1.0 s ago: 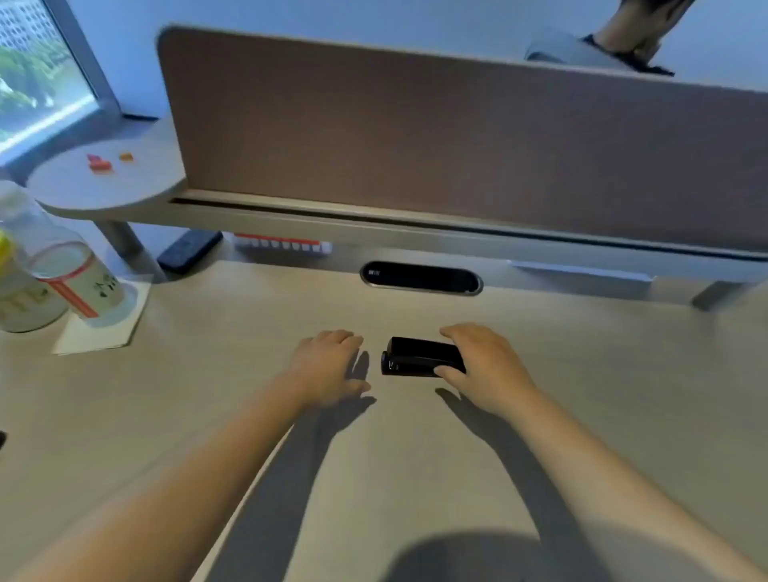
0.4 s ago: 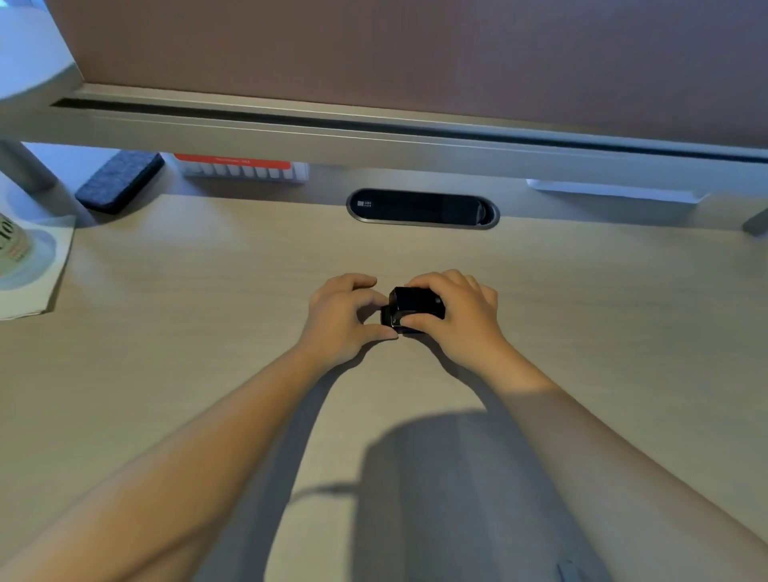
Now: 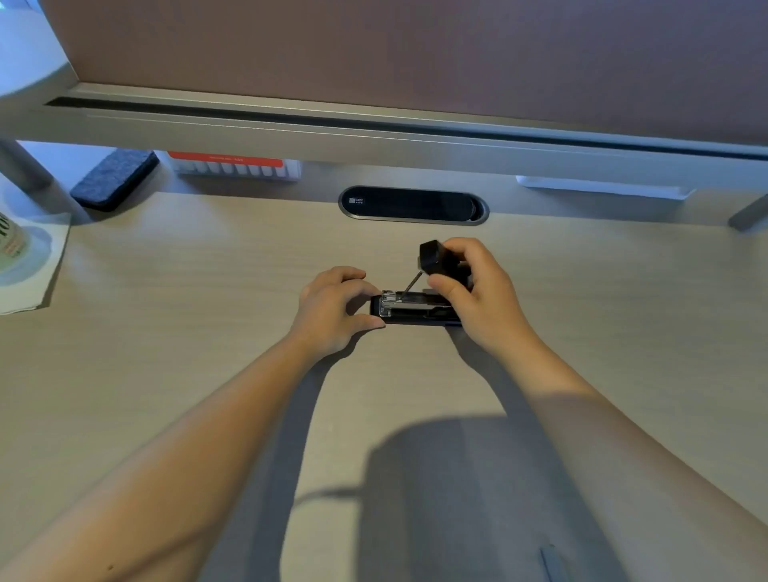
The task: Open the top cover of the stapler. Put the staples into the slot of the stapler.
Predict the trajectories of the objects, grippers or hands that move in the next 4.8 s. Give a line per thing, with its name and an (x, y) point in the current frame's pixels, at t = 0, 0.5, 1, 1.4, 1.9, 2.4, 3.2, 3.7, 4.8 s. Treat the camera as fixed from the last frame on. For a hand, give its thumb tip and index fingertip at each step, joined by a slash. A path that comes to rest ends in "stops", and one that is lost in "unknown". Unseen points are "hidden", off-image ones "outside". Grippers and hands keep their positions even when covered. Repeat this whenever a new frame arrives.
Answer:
black stapler: (422, 300) (460, 300) (465, 304) (490, 412) (486, 427) (468, 501) (431, 492) (429, 490) (470, 503)
strip of silver staples: (553, 564) (553, 564) (553, 564) (553, 564) (539, 476) (489, 478) (415, 432) hidden hidden
left hand: (380, 317)/(377, 289) (379, 319)/(375, 290) (379, 323)/(376, 296) (396, 426)/(384, 392) (392, 439)/(388, 402) (380, 508)/(381, 466) (381, 495)/(385, 451) (380, 495)/(384, 451) (372, 492)/(373, 449)
right hand: (427, 275)/(428, 251) (527, 269)/(542, 231) (537, 310)/(589, 286) (498, 523)/(520, 461) (534, 554)/(562, 534) (499, 579)/(495, 553) (416, 507)/(415, 479) (424, 512)/(422, 467) (496, 516)/(537, 466)

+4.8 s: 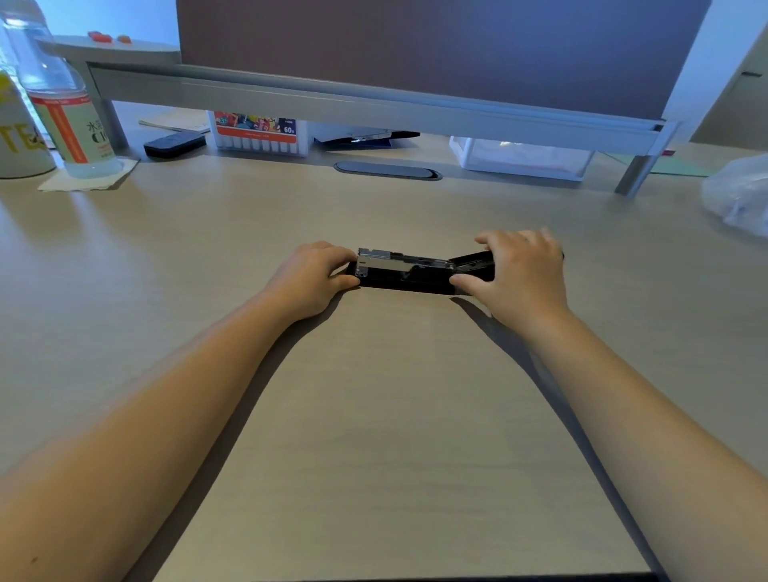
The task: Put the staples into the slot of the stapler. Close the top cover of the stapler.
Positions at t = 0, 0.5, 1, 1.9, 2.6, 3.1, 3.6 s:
black stapler: (432, 274) (441, 270) (419, 266) (402, 261) (403, 262) (402, 239) (396, 197)
left hand: (356, 273)/(358, 258) (358, 274)/(360, 258) (359, 271)/(363, 254) (373, 225)/(374, 250) (378, 243)/(367, 247) (365, 251)/(354, 237) (367, 207)/(356, 194)
right hand: (450, 268)/(476, 236) (496, 255)/(545, 222) (428, 227)/(445, 171) (416, 284)/(428, 251) (416, 282)/(437, 244) (418, 254)/(433, 227) (413, 209)/(428, 185)

